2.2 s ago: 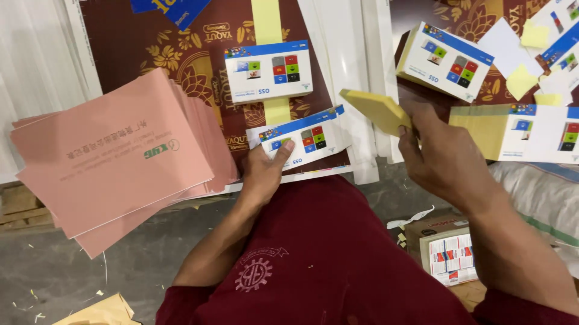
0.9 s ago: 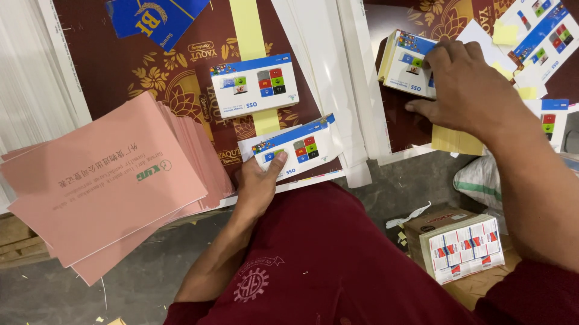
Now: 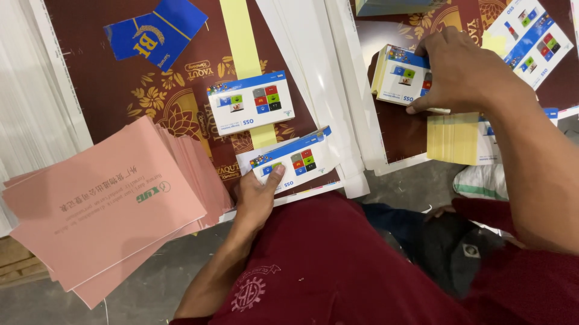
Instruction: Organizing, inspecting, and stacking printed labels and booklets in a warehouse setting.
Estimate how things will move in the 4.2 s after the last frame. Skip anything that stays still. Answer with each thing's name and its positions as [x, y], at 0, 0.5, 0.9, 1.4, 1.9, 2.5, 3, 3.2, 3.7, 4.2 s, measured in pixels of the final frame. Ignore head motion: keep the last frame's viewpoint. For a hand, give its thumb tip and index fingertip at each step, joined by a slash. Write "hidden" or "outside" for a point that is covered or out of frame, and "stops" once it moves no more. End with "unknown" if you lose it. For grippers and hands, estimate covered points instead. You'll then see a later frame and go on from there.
left hand: [281, 167]/[283, 165] [281, 164]/[284, 161] [282, 168]/[285, 164] [277, 169]/[282, 163] [278, 172]/[283, 164] [264, 174]/[273, 164] [263, 174]/[271, 166] [263, 173]/[271, 171] [265, 171]/[274, 171] [269, 172]/[277, 169]
right hand: [416, 112]/[433, 47] [424, 109]/[436, 56] [426, 110]/[437, 52] [420, 111]/[439, 51] [421, 111]/[438, 47] [335, 169]/[327, 135] [329, 185]/[314, 160] [325, 195]/[312, 171] [325, 188]/[315, 165] [324, 170]/[322, 136]

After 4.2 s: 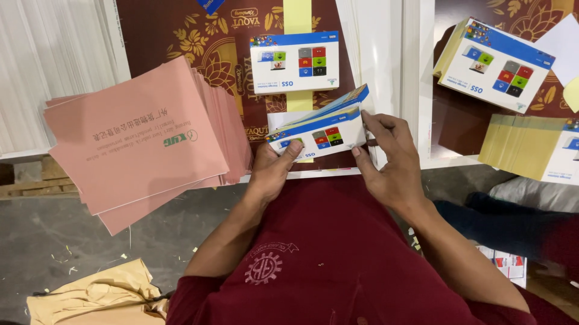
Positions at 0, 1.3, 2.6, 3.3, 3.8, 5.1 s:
stack of blue and white OSS labels: [318, 134] [318, 134] [316, 132] [304, 139] [306, 137] [322, 138]
small stack of OSS labels: [498, 67] [482, 63] hidden hidden hidden hidden
thin batch of OSS labels: hidden hidden [488, 57] [317, 139] hidden hidden
left hand: [298, 143]/[306, 142] [300, 140]/[306, 135] [302, 138]/[308, 136] [269, 122]/[299, 118] [300, 138]/[308, 134] [306, 144]/[303, 123]
right hand: [357, 150]/[363, 113] [467, 107]/[504, 22] [481, 96]/[512, 10] [319, 169]/[303, 114] [304, 170]/[285, 114] [337, 145]/[346, 125]

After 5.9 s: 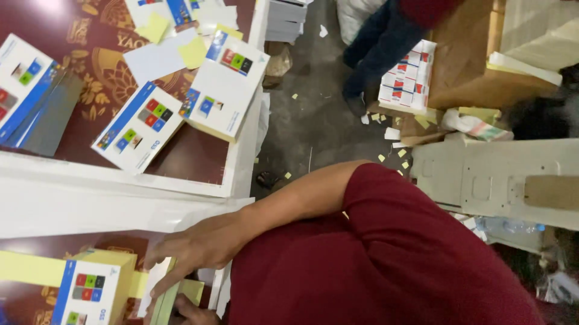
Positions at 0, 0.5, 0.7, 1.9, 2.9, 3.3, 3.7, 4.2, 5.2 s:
stack of blue and white OSS labels: [163, 293] [177, 277] [172, 279] [157, 249] [146, 275] [148, 283] [128, 285] [120, 282] [116, 294]
left hand: [180, 293]/[152, 299] [182, 289]/[155, 295] [178, 298]/[173, 284] [168, 298]/[152, 288] [135, 297]/[135, 284] [133, 309]/[136, 289] [111, 312]/[114, 287] [108, 305]/[111, 281] [111, 309]/[113, 284]
right hand: [193, 265]/[155, 297] [197, 258]/[152, 245] [180, 279]/[158, 267] [156, 212]/[151, 204] [143, 251]/[140, 243] [124, 220]/[133, 235] [112, 240]/[94, 243] [101, 246]/[81, 241] [101, 275]/[90, 272]

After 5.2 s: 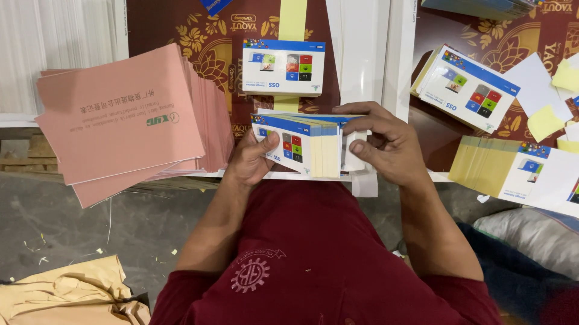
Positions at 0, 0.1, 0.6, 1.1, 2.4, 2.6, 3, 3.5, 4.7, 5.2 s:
stack of blue and white OSS labels: [303, 144] [303, 144] [302, 145] [298, 143] [293, 137] [289, 138] [291, 137] [293, 141] [292, 147] [292, 148]
blank white paper slip: hidden hidden hidden hidden [345, 103] [371, 79] [386, 25] [332, 51] stops
left hand: [275, 134]/[287, 125] [275, 134]/[287, 124] [274, 135]/[286, 125] [276, 138]/[283, 124] [271, 135]/[277, 121] [264, 135]/[273, 124] [263, 134]/[271, 122] [266, 133]/[276, 120] [266, 136]/[279, 126] [265, 137]/[279, 125]
right hand: [348, 145]/[344, 133] [343, 150]/[342, 133] [340, 152]/[338, 129] [346, 139]/[340, 121] [388, 101]/[395, 99] [425, 84]/[426, 77] [426, 38]/[442, 21] [335, 117]/[319, 102] [326, 148]/[320, 132] [325, 148]/[319, 133]

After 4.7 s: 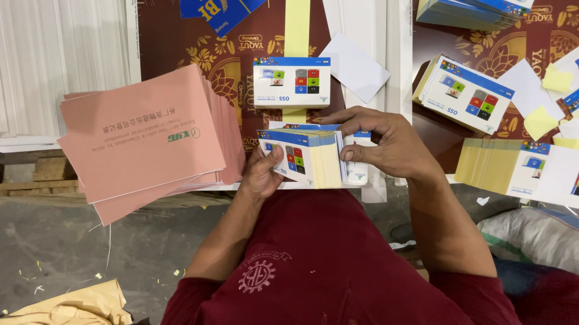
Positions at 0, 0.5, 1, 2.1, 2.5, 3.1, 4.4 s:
stack of blue and white OSS labels: [306, 157] [306, 158] [307, 149] [314, 143] [312, 147] [309, 154] [328, 149]
blank white paper slip: hidden hidden hidden [377, 60] [353, 70] stops
left hand: [278, 147]/[289, 137] [278, 148]/[289, 136] [287, 153]/[288, 137] [292, 158]/[286, 139] [300, 162]/[295, 142] [309, 165]/[292, 138] [312, 177]/[301, 151]
right hand: [342, 157]/[335, 142] [341, 156]/[334, 143] [353, 141]/[344, 127] [413, 59]/[406, 57] [375, 134]/[367, 106] [338, 162]/[330, 142] [338, 156]/[338, 122]

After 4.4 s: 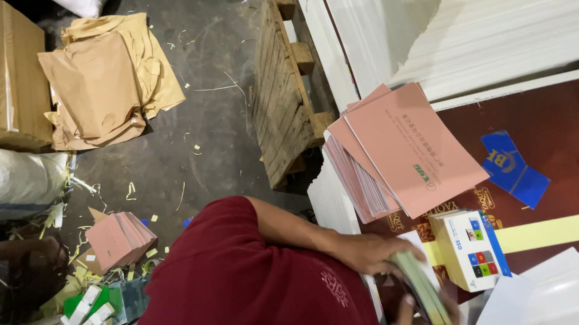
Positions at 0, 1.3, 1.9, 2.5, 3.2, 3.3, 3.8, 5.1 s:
stack of blue and white OSS labels: [422, 287] [429, 270] [435, 281] [429, 278] [420, 274] [420, 274] [422, 271] [431, 281]
left hand: [403, 278]/[426, 266] [414, 257]/[421, 238] [426, 260]/[426, 257] [425, 248]/[425, 252] [424, 240]/[426, 252] [424, 240]/[426, 252] [422, 239]/[426, 250] [415, 256]/[412, 255]
right hand: [405, 294]/[441, 290] [427, 286]/[449, 286] [451, 314]/[450, 304] [444, 307]/[450, 301] [441, 315]/[445, 299] [441, 315]/[447, 299] [442, 311]/[449, 298] [450, 311]/[453, 309]

